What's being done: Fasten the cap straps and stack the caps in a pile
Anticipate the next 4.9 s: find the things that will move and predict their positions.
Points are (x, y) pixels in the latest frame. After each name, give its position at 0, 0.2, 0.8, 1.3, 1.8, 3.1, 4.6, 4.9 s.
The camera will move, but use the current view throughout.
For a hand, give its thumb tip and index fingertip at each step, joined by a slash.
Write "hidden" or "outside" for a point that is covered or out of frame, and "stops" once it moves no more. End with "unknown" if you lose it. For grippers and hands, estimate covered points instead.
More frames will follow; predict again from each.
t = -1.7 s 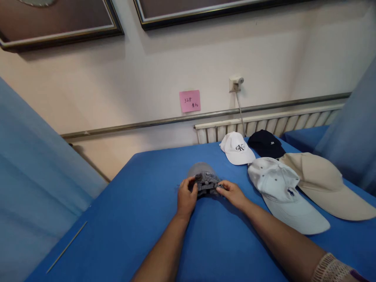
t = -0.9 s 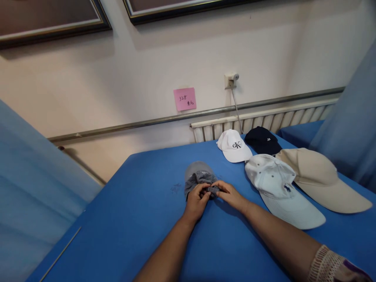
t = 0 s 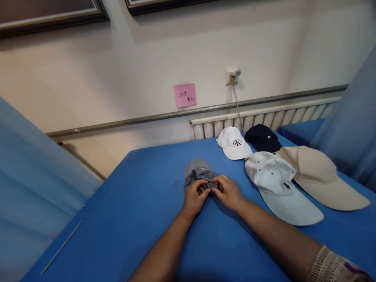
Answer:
gray cap with white lettering: (200, 174) (200, 174) (200, 175) (200, 175) (200, 175) (199, 174) (201, 176) (206, 185)
left hand: (210, 190)/(209, 184) (210, 190)/(209, 184) (213, 194)/(211, 188) (213, 193)/(211, 188) (213, 192)/(209, 189) (210, 189)/(207, 191) (192, 187)/(193, 195) (197, 190)/(200, 187)
right hand: (214, 188)/(212, 184) (214, 187)/(214, 186) (212, 189)/(214, 189) (213, 187)/(216, 188) (214, 192)/(210, 185) (213, 195)/(210, 190) (223, 181)/(223, 177) (228, 179)/(225, 174)

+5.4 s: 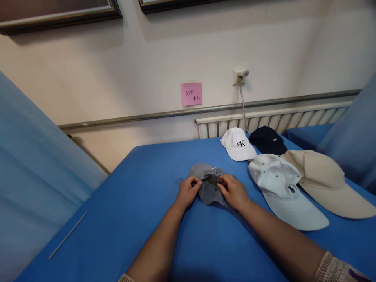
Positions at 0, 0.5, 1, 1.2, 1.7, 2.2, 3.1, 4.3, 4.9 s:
gray cap with white lettering: (209, 184) (216, 190) (219, 192) (223, 193) (211, 176) (169, 166) (160, 174) (164, 173) (164, 173)
light blue polo cap: (283, 189) (283, 189) (283, 189) (283, 189) (283, 189) hidden hidden (246, 190) (248, 187)
left hand: (202, 183)/(201, 185) (214, 194)/(209, 199) (196, 180)/(194, 175) (199, 181)/(197, 177) (182, 175)/(181, 174) (156, 180)/(145, 180) (152, 190)/(145, 187) (196, 193)/(193, 180) (213, 185)/(208, 178)
right hand: (220, 185)/(217, 180) (223, 180)/(222, 178) (232, 178)/(232, 173) (237, 176)/(237, 174) (238, 171)/(237, 170) (227, 185)/(224, 185) (231, 182)/(228, 181) (243, 176)/(239, 169) (218, 198)/(214, 187)

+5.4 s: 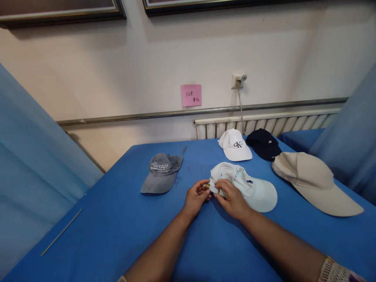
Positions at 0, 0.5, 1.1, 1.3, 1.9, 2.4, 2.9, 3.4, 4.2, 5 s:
light blue polo cap: (241, 186) (242, 187) (242, 186) (242, 186) (242, 186) (243, 186) (242, 187) (240, 187) (224, 183) (217, 195)
left hand: (212, 191)/(209, 182) (214, 197)/(215, 187) (210, 189)/(212, 190) (208, 186)/(207, 192) (212, 191)/(211, 195) (211, 189)/(211, 192) (204, 186)/(201, 183) (203, 183)/(202, 185) (191, 180)/(189, 174) (189, 179)/(181, 170)
right hand: (218, 195)/(215, 189) (216, 197)/(220, 202) (214, 199)/(214, 193) (213, 198)/(214, 194) (214, 199)/(212, 192) (216, 200)/(211, 194) (215, 204)/(208, 199) (215, 198)/(213, 193) (242, 170)/(241, 168) (231, 185)/(234, 186)

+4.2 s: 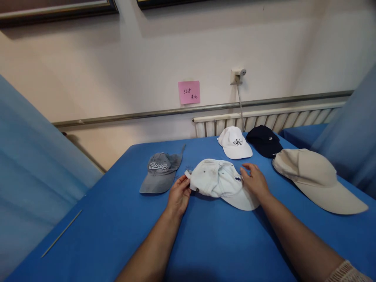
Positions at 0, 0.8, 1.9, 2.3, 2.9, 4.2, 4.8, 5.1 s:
light blue polo cap: (223, 183) (216, 195) (209, 208) (212, 200) (213, 203) (228, 187) (235, 176) (230, 178)
left hand: (190, 179)/(188, 174) (188, 179)/(179, 170) (195, 178)/(193, 180) (187, 175)/(186, 177) (208, 192)/(208, 185) (210, 195)/(212, 192) (216, 190)/(212, 190) (220, 194)/(220, 194)
right hand: (241, 169)/(241, 166) (231, 184)/(234, 185) (217, 191)/(217, 189) unknown

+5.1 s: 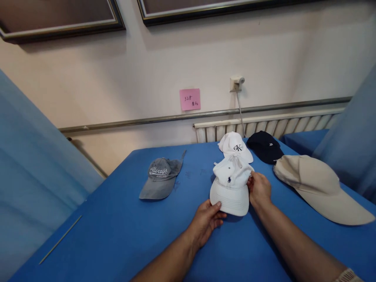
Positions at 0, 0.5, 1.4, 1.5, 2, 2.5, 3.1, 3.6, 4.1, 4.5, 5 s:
light blue polo cap: (231, 184) (192, 166) (162, 175) (159, 170) (158, 171) (159, 170) (160, 174) stops
beige cap: (319, 186) (319, 186) (319, 186) (319, 186) (319, 186) (319, 186) (323, 187) (213, 180) (208, 175) stops
left hand: (220, 201)/(220, 201) (174, 179)/(173, 177) (145, 188)/(135, 187) (143, 187)/(136, 186) (144, 188)/(138, 186) (149, 185)/(143, 182) (193, 192)/(195, 189) (199, 184)/(200, 181) (194, 185)/(198, 183) (192, 188)/(187, 178) (206, 202)/(206, 200)
right hand: (251, 172)/(253, 175) (236, 178)/(238, 177) (228, 186)/(229, 185) (227, 186)/(228, 185) (227, 187)/(227, 186) (241, 175)/(240, 171) (297, 170)/(301, 163) (231, 178)/(223, 169) (213, 197)/(206, 190) (213, 197)/(210, 192) (210, 200)/(205, 194)

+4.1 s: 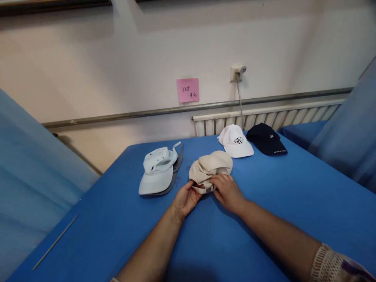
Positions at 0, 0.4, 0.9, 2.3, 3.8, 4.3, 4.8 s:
left hand: (196, 179)/(200, 177) (194, 182)/(189, 173) (209, 196)/(208, 193) (211, 196)/(212, 191) (204, 191)/(206, 190) (208, 190)/(207, 190) (215, 196)/(215, 189)
right hand: (216, 191)/(208, 184) (215, 190)/(212, 186) (213, 193)/(207, 188) (214, 191)/(214, 193) (209, 195)/(208, 191) (211, 193)/(211, 188) (215, 192)/(211, 189)

